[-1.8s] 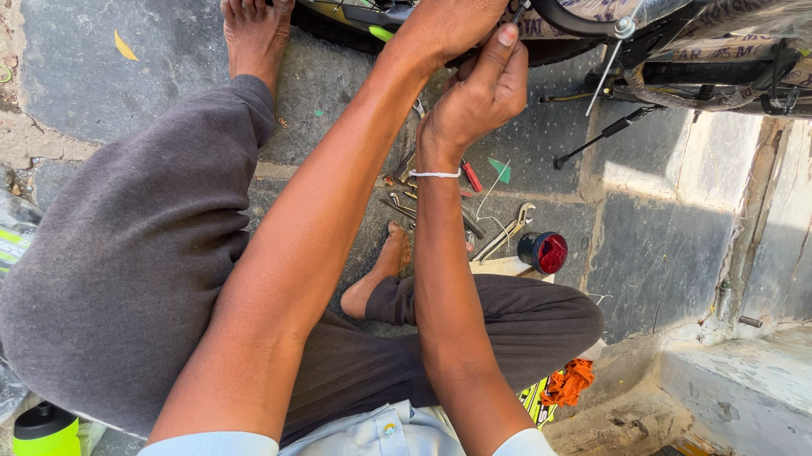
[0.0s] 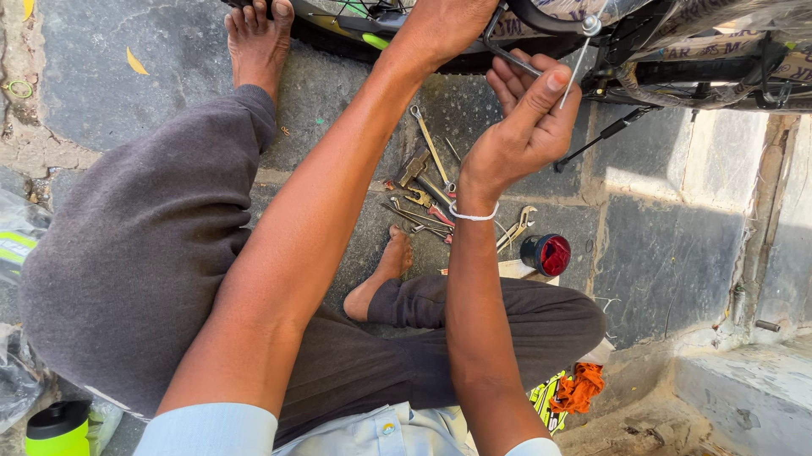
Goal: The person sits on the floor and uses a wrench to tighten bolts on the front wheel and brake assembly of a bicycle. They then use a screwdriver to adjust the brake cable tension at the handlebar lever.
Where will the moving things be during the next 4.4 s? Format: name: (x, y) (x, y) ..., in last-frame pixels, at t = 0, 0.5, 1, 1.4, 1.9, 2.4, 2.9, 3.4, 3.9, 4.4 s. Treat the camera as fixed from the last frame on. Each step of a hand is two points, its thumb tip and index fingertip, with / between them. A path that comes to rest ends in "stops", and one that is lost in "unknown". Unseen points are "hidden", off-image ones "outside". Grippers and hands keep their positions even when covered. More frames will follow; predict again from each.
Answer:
L-shaped hex key: (507, 56) (508, 65) hidden hidden hidden (461, 216) (492, 224) (493, 233) (522, 230) (501, 229)
fat-tire bicycle with wrapped frame: hidden hidden (595, 48) (611, 6) (631, 7) outside outside (702, 11) (695, 1) (624, 12)
right hand: (553, 79)/(530, 59) (550, 74)/(527, 63) (474, 57)/(491, 68) (422, 187)/(433, 189) (394, 225)/(396, 217) (460, 233)/(449, 223) (492, 211)/(498, 206) (487, 225)/(487, 202) (516, 223)/(511, 202) (481, 219)/(483, 198)

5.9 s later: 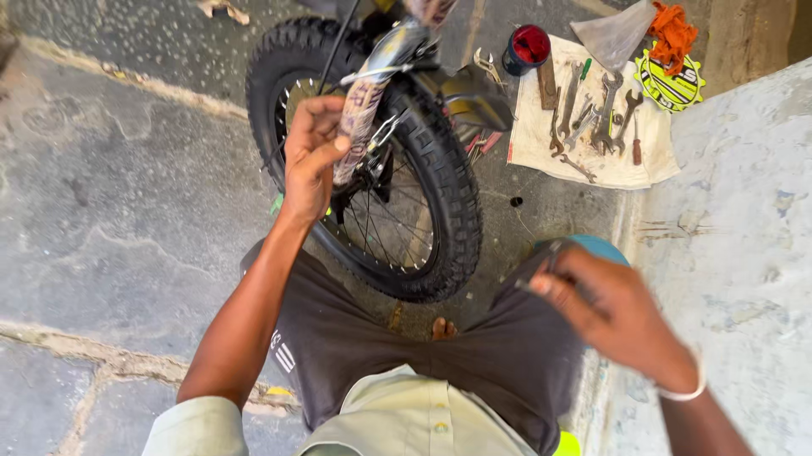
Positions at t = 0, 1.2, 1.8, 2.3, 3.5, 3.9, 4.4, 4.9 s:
L-shaped hex key: (548, 266) (611, 148) (619, 120) (579, 127) (492, 129) (481, 151) (461, 184) (458, 190)
fat-tire bicycle with wrapped frame: (387, 114) (457, 101) (425, 89) (475, 89) (501, 86) (504, 80) stops
left hand: (344, 139)/(340, 103) (411, 102)/(396, 118) (432, 160)/(429, 147) (463, 142)/(481, 130) (474, 124)/(473, 87) (460, 122)/(458, 132) (485, 109)/(488, 127) (473, 123)/(487, 136)
right hand: (540, 287)/(549, 284) (601, 156)/(594, 148) (604, 119)/(608, 117) (570, 126)/(566, 126) (484, 126)/(492, 113) (476, 146)/(483, 137) (457, 174)/(458, 176) (455, 183)/(455, 186)

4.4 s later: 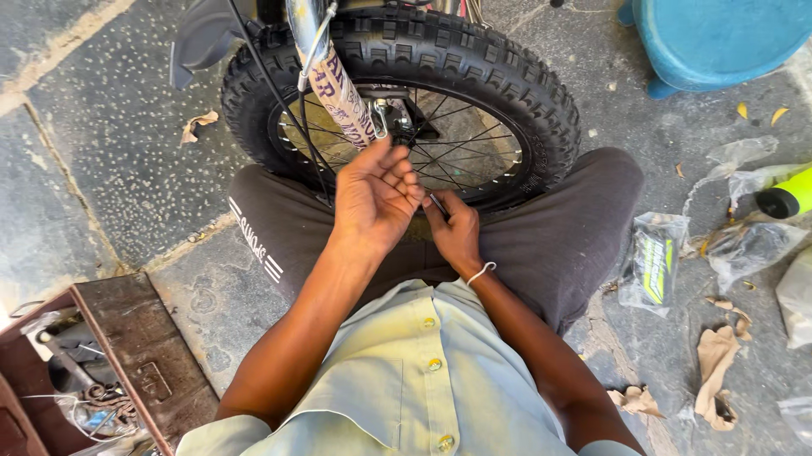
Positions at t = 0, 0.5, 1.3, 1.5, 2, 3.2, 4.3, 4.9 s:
L-shaped hex key: (438, 205) (440, 213) (424, 213) (422, 215) (420, 209) (417, 215) (414, 206) (414, 147)
fat-tire bicycle with wrapped frame: (374, 82) (374, 82) (374, 82) (374, 82) (374, 82) (374, 82) (407, 80) (346, 82)
left hand: (381, 137)/(401, 149) (381, 159)/(408, 158) (371, 156)/(377, 163) (358, 165)/(384, 171) (361, 159)/(376, 155) (368, 159)/(372, 162) (393, 95)/(281, 26) (251, 102)/(288, 106)
right hand: (426, 199)/(431, 199) (430, 209)/(434, 210) (417, 212)/(420, 211) (411, 212)/(414, 209) (412, 209)/(414, 206) (409, 217)/(412, 212) (411, 210)/(417, 206) (421, 139)/(418, 145)

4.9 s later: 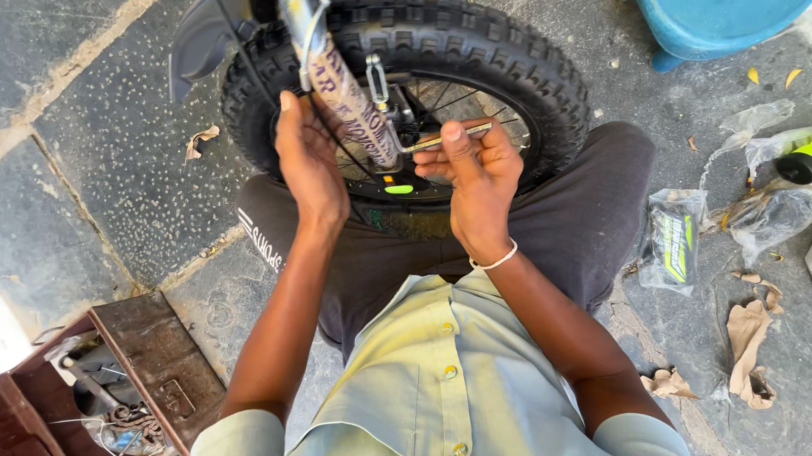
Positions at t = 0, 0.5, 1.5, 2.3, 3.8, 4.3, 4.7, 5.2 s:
L-shaped hex key: (447, 137) (427, 133) hidden (372, 176) (400, 207) (402, 197) (403, 188) (401, 195)
fat-tire bicycle with wrapped frame: (374, 76) (364, 69) (372, 88) (370, 122) (407, 123) (397, 106) (397, 107) (387, 98)
left hand: (283, 102)/(318, 105) (336, 132)/(350, 133) (355, 85)/(377, 94) (332, 135)/(376, 131) (363, 133)/(409, 139) (353, 116)/(395, 123) (356, 115)/(411, 120) (354, 100)/(390, 108)
right hand: (454, 128)/(450, 135) (446, 115)/(438, 129) (364, 149)/(355, 119) (377, 193)/(359, 205) (402, 179)/(392, 196) (389, 193)/(387, 203) (390, 145)/(380, 165) (392, 200)/(401, 193)

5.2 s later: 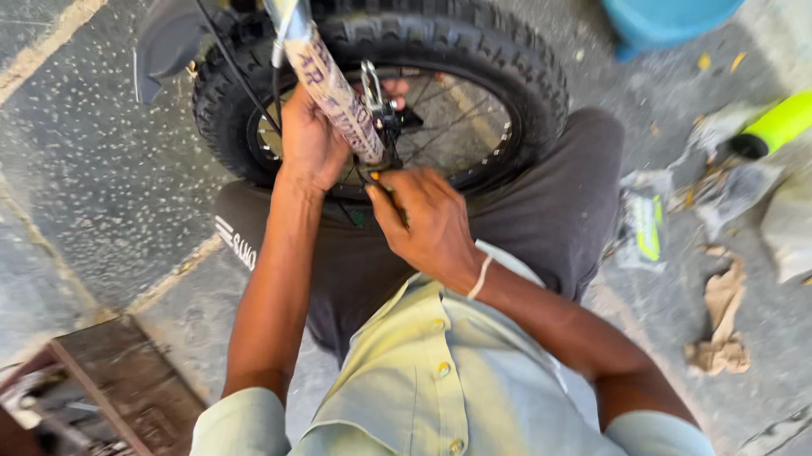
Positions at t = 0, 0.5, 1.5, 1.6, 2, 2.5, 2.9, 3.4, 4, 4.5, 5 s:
L-shaped hex key: (383, 185) (396, 233) (396, 128) (397, 146) (403, 138) (414, 175) (389, 119) (364, 129) (378, 111) (384, 103) (452, 21)
fat-tire bicycle with wrapped frame: (355, 70) (361, 67) (376, 58) (381, 54) (385, 50) (389, 49) (382, 52) (380, 51) (383, 48) (373, 52) (342, 36)
left hand: (316, 71)/(360, 82) (354, 80)/(386, 95) (375, 62)/(409, 71) (377, 65)/(409, 72) (376, 59)/(413, 68) (374, 50)/(415, 63) (368, 50)/(405, 57) (365, 45)/(407, 46) (369, 54)/(405, 64) (356, 55)/(393, 56) (359, 69)/(376, 47)
right hand: (372, 192)/(384, 183) (391, 245)/(384, 259) (386, 157)/(386, 138) (412, 158)/(413, 149) (388, 166)/(387, 165) (376, 190)/(377, 186) (381, 152)/(380, 147) (362, 140)/(365, 151) (389, 130)/(381, 154) (395, 139)/(388, 164) (439, 93)/(439, 110)

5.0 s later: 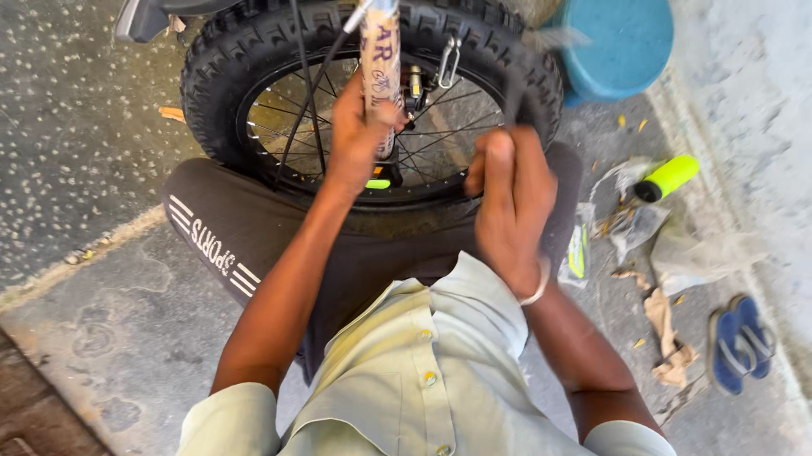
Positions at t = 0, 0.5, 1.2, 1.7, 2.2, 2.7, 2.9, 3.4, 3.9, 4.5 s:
L-shaped hex key: (515, 86) (450, 103) (455, 101) (461, 87) (466, 80) (520, 183) (458, 238) (419, 222) (418, 144) (420, 129)
fat-tire bicycle with wrapped frame: (374, 66) (371, 66) (370, 62) (377, 65) (387, 58) (389, 63) (380, 62) (376, 63) (392, 59) (399, 59)
left hand: (393, 104)/(403, 80) (422, 106)/(409, 94) (418, 108)/(406, 94) (423, 99)/(403, 103) (424, 100)/(408, 106) (425, 103)/(411, 98) (426, 95)/(414, 86) (422, 95)/(410, 86) (328, 49)/(404, 72) (379, 34)/(417, 57)
right hand: (497, 152)/(482, 162) (490, 116)/(477, 105) (480, 109)/(474, 101) (494, 94)/(488, 88) (491, 99)/(488, 99) (555, 148)/(542, 160) (469, 161)/(446, 180) (408, 209)/(393, 210) (419, 136)/(396, 151) (423, 113)/(398, 124)

